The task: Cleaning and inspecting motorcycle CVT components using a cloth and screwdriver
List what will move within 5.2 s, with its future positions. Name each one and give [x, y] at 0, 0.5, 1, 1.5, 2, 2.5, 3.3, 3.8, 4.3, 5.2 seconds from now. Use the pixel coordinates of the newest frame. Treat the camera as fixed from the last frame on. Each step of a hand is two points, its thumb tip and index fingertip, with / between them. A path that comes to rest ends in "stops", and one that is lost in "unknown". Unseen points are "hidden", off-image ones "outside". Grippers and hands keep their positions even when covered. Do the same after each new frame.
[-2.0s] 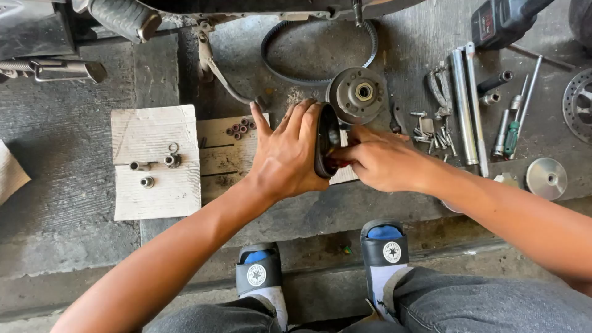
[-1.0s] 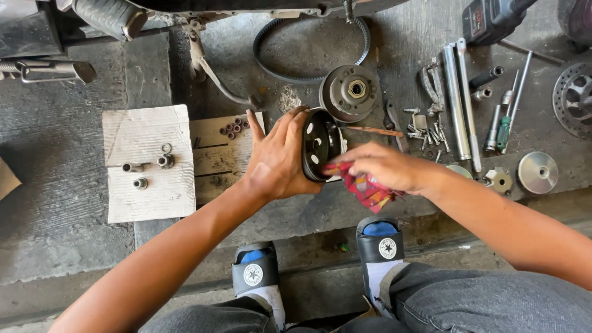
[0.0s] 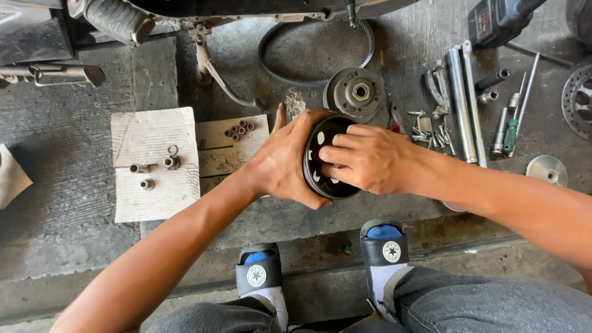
dark metal clutch bell with holes: [331, 157] [337, 168] [334, 153] [343, 137] [333, 133] [332, 144] [334, 145] [339, 149] [340, 140] [341, 149]
red patterned cloth: [338, 165] [360, 164] [352, 138] [359, 201] [354, 204] [345, 129] [355, 171] [378, 179] [365, 196] [376, 177]
left hand: [326, 202]/[330, 114] [325, 212]/[332, 126] [330, 196]/[328, 109] [345, 183]/[333, 112] [333, 162]/[323, 100] [327, 185]/[321, 107] [333, 185]/[320, 108] [338, 194]/[331, 112] [338, 188]/[323, 103] [348, 189]/[328, 112]
right hand: [328, 164]/[337, 166] [367, 172]/[369, 171] [355, 152]/[357, 149] [335, 161]/[321, 154] [337, 181]/[323, 173] [352, 146]/[349, 141] [349, 140]/[348, 138] [358, 155]/[340, 159] [348, 179]/[335, 180] [365, 137]/[365, 136]

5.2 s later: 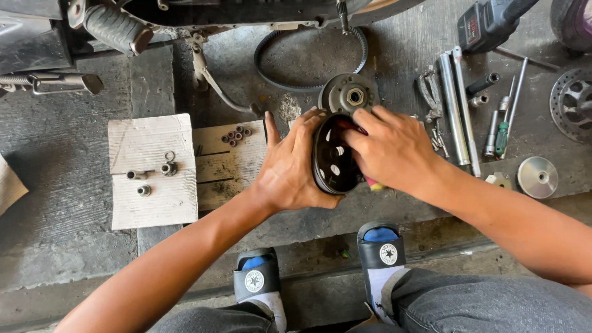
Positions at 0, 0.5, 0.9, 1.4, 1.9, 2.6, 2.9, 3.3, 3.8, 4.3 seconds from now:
dark metal clutch bell with holes: [335, 154] [337, 159] [335, 159] [323, 161] [307, 150] [345, 185] [397, 196] [523, 174] [551, 180] [551, 186]
red patterned cloth: [370, 180] [363, 187] [354, 179] [365, 189] [331, 183] [326, 192] stops
left hand: [342, 192]/[322, 117] [339, 200]/[328, 123] [337, 198]/[326, 123] [323, 195]/[311, 128] [300, 141]/[290, 143] [331, 162]/[320, 178] [290, 182]/[283, 172] [267, 158]/[265, 140] [391, 134]/[385, 113] [388, 153]/[398, 139]
right hand: [359, 142]/[359, 141] [344, 150]/[341, 145] [334, 168]/[330, 162] [343, 161]/[363, 171] [321, 188]/[329, 144] [340, 217]/[358, 153] [379, 220]/[419, 169] [493, 181]/[559, 173] [525, 177]/[578, 183] [526, 180]/[570, 190]

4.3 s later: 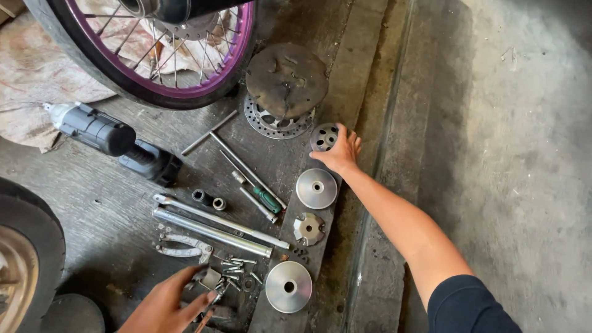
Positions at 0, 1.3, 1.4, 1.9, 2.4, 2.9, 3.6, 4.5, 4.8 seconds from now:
left hand: [204, 303]/[205, 270] outside outside outside outside outside outside outside outside
right hand: [313, 155]/[337, 126] [247, 332]/outside [245, 329]/outside [245, 321]/[208, 328] [230, 316]/[230, 310] [246, 291]/[225, 280] outside outside outside

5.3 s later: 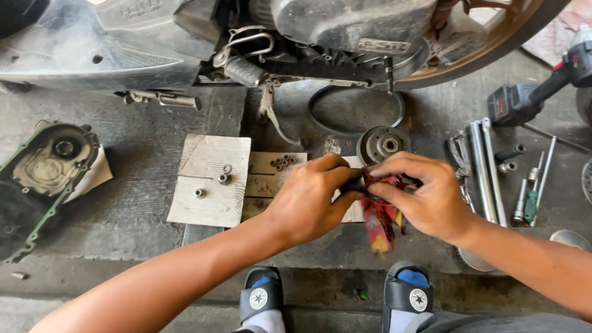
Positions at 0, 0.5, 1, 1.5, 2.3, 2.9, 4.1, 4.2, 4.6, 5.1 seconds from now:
red patterned cloth: [382, 213] [387, 213] [380, 233] [382, 229] [389, 213] [384, 210] [398, 212] [401, 210] [385, 226] [403, 204]
shiny metal sleeve bushing: [359, 182] [358, 184] [361, 182] [364, 183] [356, 189] [355, 193] [357, 196] [356, 195] [358, 194] [346, 183]
left hand: [355, 195]/[355, 178] [351, 191]/[356, 173] [356, 183]/[364, 171] [358, 187]/[364, 175] [354, 194]/[353, 177] [360, 200]/[360, 181] [355, 196]/[360, 181] [352, 201]/[356, 180] [354, 206]/[357, 180] [336, 191]/[339, 176]
right hand: [365, 188]/[369, 177] [367, 169]/[372, 164] [360, 182]/[364, 175] [365, 183]/[366, 178] [374, 177]/[376, 169] [363, 195]/[363, 196] [389, 173]/[390, 170] [399, 180]/[401, 168] [373, 194]/[371, 185] [400, 184]/[406, 176]

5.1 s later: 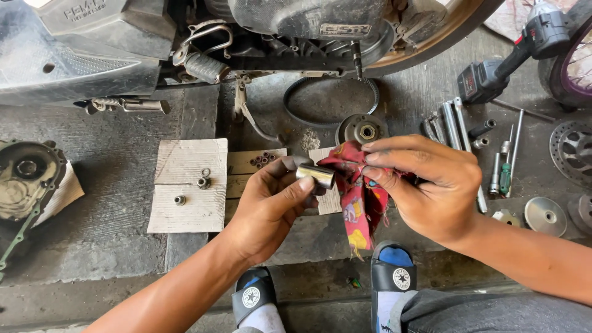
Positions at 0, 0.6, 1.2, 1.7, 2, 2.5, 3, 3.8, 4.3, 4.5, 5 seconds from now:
red patterned cloth: [359, 190] [353, 221] [344, 167] [360, 217] [380, 210] [365, 201] [363, 205] [381, 224] [351, 210] stops
shiny metal sleeve bushing: [315, 175] [334, 186] [328, 193] [329, 185] [340, 201] [331, 187] [331, 187] [329, 199] [324, 191] [321, 184] [306, 169]
left hand: [306, 184]/[309, 168] [329, 201]/[314, 188] [319, 178]/[321, 191] [325, 185]/[323, 192] [337, 214]/[329, 198] [335, 204]/[321, 193] [331, 191]/[323, 188] [320, 203]/[319, 202] [331, 201]/[314, 193] [320, 199]/[311, 189] [308, 181]/[294, 172]
right hand: [367, 171]/[371, 162] [357, 203]/[360, 193] [346, 214]/[335, 213] [344, 195]/[339, 190] [343, 171]/[337, 162] [355, 196]/[357, 188] [348, 194]/[365, 193] [353, 215]/[349, 206] [329, 193]/[352, 196] [324, 194]/[342, 197] [338, 189]/[347, 190]

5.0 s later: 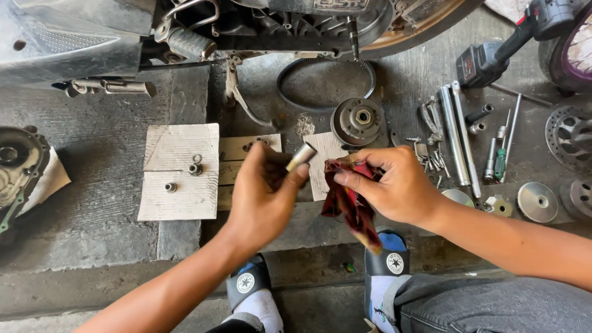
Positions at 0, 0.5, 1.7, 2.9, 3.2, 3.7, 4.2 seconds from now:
red patterned cloth: [352, 199] [334, 184] [340, 195] [300, 190] [296, 195] [297, 187] [346, 194]
shiny metal sleeve bushing: [302, 157] [321, 165] [305, 138] [310, 159] [267, 168] [278, 163] [358, 161]
green-handled screwdriver: [501, 149] [501, 149] [501, 149] [501, 149] [501, 149] [501, 149] [528, 157]
left hand: [303, 170]/[289, 161] [318, 162]/[317, 164] [311, 154]/[316, 128] [319, 174]/[322, 155] [278, 178]/[272, 161] [280, 173]/[282, 160] [363, 172]/[365, 154]
right hand: [334, 179]/[343, 180] [326, 160]/[332, 153] [323, 155]/[320, 150] [321, 185]/[315, 173] [438, 118]/[438, 106] [483, 170]/[484, 169] [495, 164]/[492, 177]

